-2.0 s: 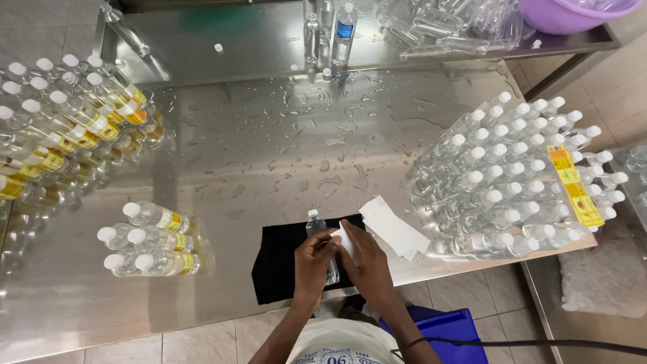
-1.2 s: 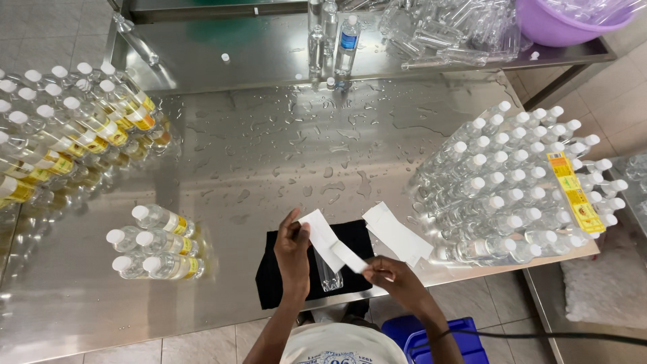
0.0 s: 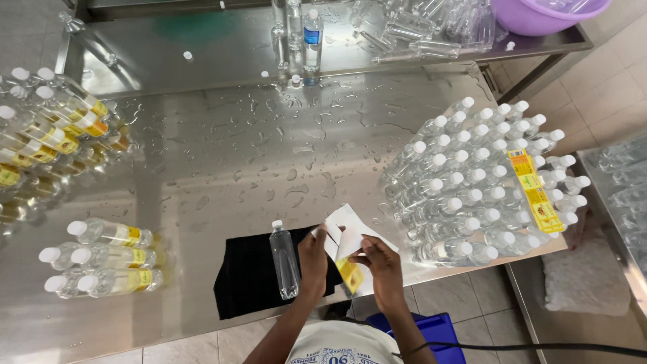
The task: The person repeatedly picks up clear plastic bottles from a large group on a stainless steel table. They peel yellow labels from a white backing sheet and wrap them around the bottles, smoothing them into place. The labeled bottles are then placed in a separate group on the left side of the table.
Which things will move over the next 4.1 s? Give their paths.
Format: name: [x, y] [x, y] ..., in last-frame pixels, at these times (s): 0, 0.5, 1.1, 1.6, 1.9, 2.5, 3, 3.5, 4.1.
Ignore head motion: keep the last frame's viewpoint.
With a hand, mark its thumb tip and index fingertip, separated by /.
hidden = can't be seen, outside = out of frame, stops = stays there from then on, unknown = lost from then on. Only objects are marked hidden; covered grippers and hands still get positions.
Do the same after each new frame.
clear plastic bottle with white cap: [284, 260] [284, 260] [284, 260] [284, 260] [284, 260] [284, 260] [284, 260] [285, 258] [235, 256]
yellow bottle label: [351, 265] [442, 226] [307, 248] [293, 260] [293, 272] [292, 276] [294, 277] [298, 272] [270, 266]
white backing strip: [336, 239] [362, 236] stops
left hand: [323, 226]/[333, 230] [336, 210]/[328, 211] [298, 248]/[297, 247] [280, 269]/[280, 269] [280, 281]/[282, 281] [282, 281]/[281, 285] [283, 284]/[281, 286] [281, 284]/[262, 284] [225, 261]/[232, 236]
right hand: [366, 243]/[360, 238] [459, 236]/[452, 228] [341, 269]/[332, 267] [301, 280]/[300, 270] [301, 273]/[302, 275] [298, 273]/[305, 277] [298, 273]/[306, 275] [285, 281]/[306, 268] [256, 299]/[286, 250]

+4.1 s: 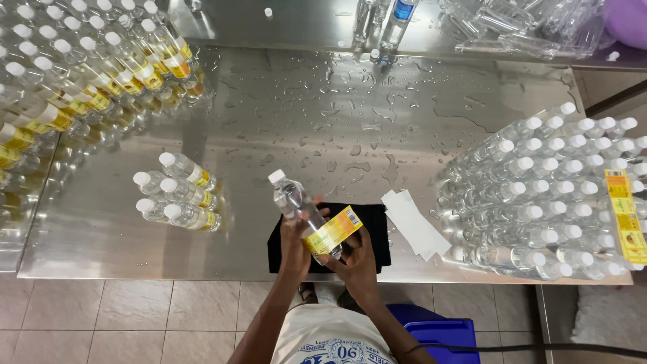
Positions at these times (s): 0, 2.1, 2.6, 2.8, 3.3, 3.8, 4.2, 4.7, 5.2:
clear plastic bottle with white cap: [305, 214] [207, 199] stops
clear plastic bottle with white cap: [503, 257] [503, 257] [503, 257] [500, 253] [425, 221] [335, 231] stops
yellow bottle label: [332, 232] [222, 203] stops
yellow bottle label: hidden hidden [619, 194] [614, 195] [613, 202] [469, 201] [379, 227] [375, 228] [384, 237]
white backing strip: hidden hidden hidden hidden hidden [465, 201] [377, 227] [373, 228] [382, 237]
stack of yellow labels: [626, 216] [626, 216] [624, 193] [618, 195] [616, 200] [622, 215] stops
right hand: [322, 258]/[353, 219] [614, 223]/[632, 215] [623, 219]/[621, 220] [618, 217]/[618, 218] [631, 227]/[627, 226] [482, 223]/[479, 209] [395, 245]/[394, 228] [367, 236]/[380, 211] [385, 235]/[389, 214]

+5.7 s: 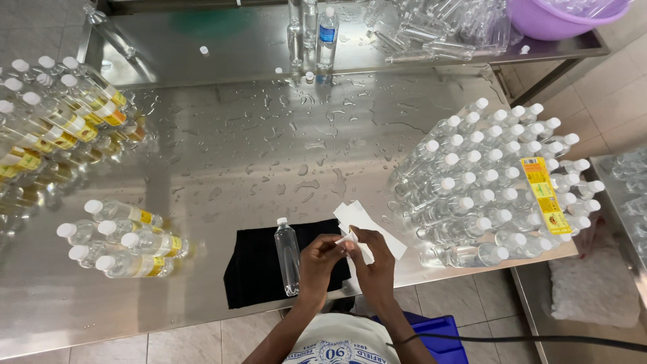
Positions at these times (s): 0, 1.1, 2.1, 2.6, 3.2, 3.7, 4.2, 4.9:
yellow bottle label: [356, 243] [356, 237] [452, 230] [319, 244] [297, 267] [293, 272] stops
white backing strip: [354, 242] [351, 235] [373, 232] stops
left hand: [348, 245]/[344, 239] [336, 241]/[339, 228] [360, 213]/[349, 206] [317, 246]/[317, 244] [288, 274]/[290, 273] [286, 278]/[273, 278] [285, 278]/[276, 281] [286, 277]/[263, 276]
right hand: [351, 244]/[349, 234] [368, 230]/[365, 232] [460, 244]/[456, 233] [358, 262]/[351, 249] [313, 269]/[314, 274] [304, 272]/[309, 281] [306, 273]/[310, 281] [290, 283]/[310, 273]

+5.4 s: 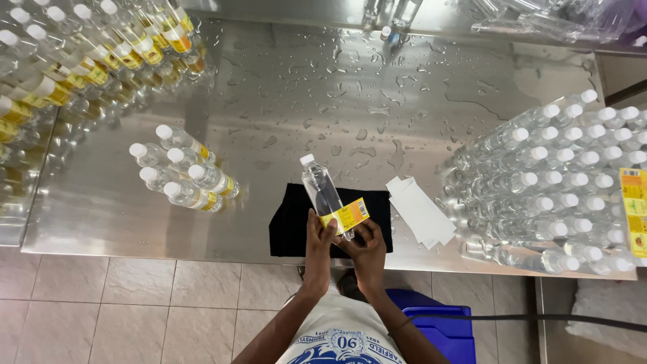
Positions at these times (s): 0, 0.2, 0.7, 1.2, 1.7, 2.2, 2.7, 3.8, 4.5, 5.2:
clear plastic bottle with white cap: [325, 195] [305, 201] [278, 217] [242, 231] [218, 211] [194, 190] hidden [203, 189] stops
clear plastic bottle with white cap: [534, 259] [534, 259] [534, 259] [534, 259] [534, 259] [534, 259] [534, 259] [380, 227] [347, 219] [347, 219]
yellow bottle label: [345, 217] [334, 219] [303, 238] [266, 242] [228, 218] [213, 195] hidden [217, 194] stops
yellow bottle label: hidden hidden hidden hidden hidden hidden [633, 195] [494, 212] [376, 218] [355, 216]
white backing strip: hidden hidden hidden hidden hidden hidden hidden [500, 212] [379, 218] [355, 217]
stack of yellow labels: [635, 212] [635, 212] [635, 212] [635, 212] [635, 212] [635, 212] [633, 193] [634, 212] stops
left hand: [337, 217]/[310, 209] [314, 210]/[305, 195] [269, 214]/[268, 184] [244, 225]/[225, 203] [237, 215]/[185, 221] [243, 195]/[226, 192] [307, 210]/[276, 208] [382, 210]/[366, 200] [355, 194]/[356, 187] [347, 209]/[350, 203]
right hand: [335, 238]/[362, 220] [326, 248]/[349, 221] [297, 266]/[311, 228] [273, 260]/[274, 219] [361, 243]/[363, 227] [563, 237]/[564, 227] [633, 223]/[627, 223] [506, 231]/[507, 214] [391, 229]/[389, 216] [351, 219]/[355, 201]

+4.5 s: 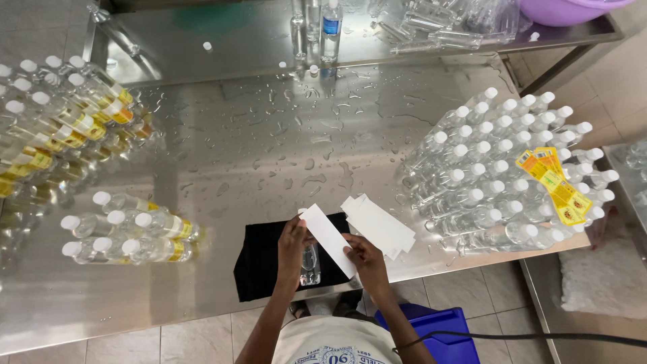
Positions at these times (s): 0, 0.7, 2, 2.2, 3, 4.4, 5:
yellow bottle label: [330, 241] [302, 244] [342, 244] [360, 239] [413, 246] [321, 244] [307, 260]
white backing strip: [330, 241] [308, 242] [343, 244] [360, 240] [398, 248] [377, 226] [377, 226]
left hand: [304, 222]/[307, 215] [292, 239]/[296, 233] [322, 229]/[319, 216] [352, 248]/[352, 224] [412, 228]/[420, 223] [312, 241]/[314, 238] [298, 262]/[296, 265]
right hand: [345, 249]/[342, 237] [299, 248]/[301, 230] [356, 227]/[354, 227] [369, 228]/[366, 229] [411, 232]/[407, 227] [353, 257]/[349, 242] [330, 262]/[330, 267]

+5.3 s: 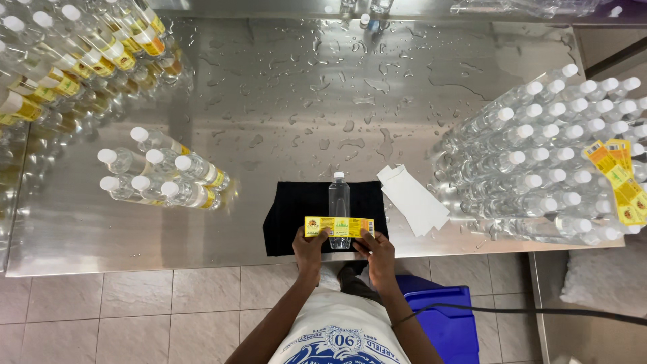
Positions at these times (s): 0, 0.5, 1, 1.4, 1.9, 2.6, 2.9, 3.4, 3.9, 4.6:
clear plastic bottle with white cap: [339, 210] [339, 210] [339, 210] [339, 210] [340, 203] [270, 203] [234, 233] [161, 214] hidden hidden
yellow bottle label: [340, 227] [339, 228] [339, 229] [339, 229] [343, 223] [305, 214] [259, 243] [190, 217] hidden hidden
stack of yellow labels: [620, 182] [620, 182] [620, 182] [620, 182] [620, 182] [620, 182] [620, 182] [620, 182] [617, 161] [615, 161]
left hand: [332, 227]/[320, 227] [331, 228]/[321, 231] [331, 227]/[321, 231] [331, 229]/[318, 227] [321, 237]/[295, 218] [282, 212]/[279, 186] [247, 235]/[234, 216] [184, 208]/[144, 207] unknown
right hand: [362, 230]/[363, 234] [362, 229]/[363, 234] [362, 229]/[363, 234] [358, 231]/[362, 233] [343, 232]/[368, 220] [300, 246]/[321, 209] [273, 259]/[268, 222] [481, 222]/[482, 212] [613, 187]/[629, 175] [614, 183]/[621, 182]

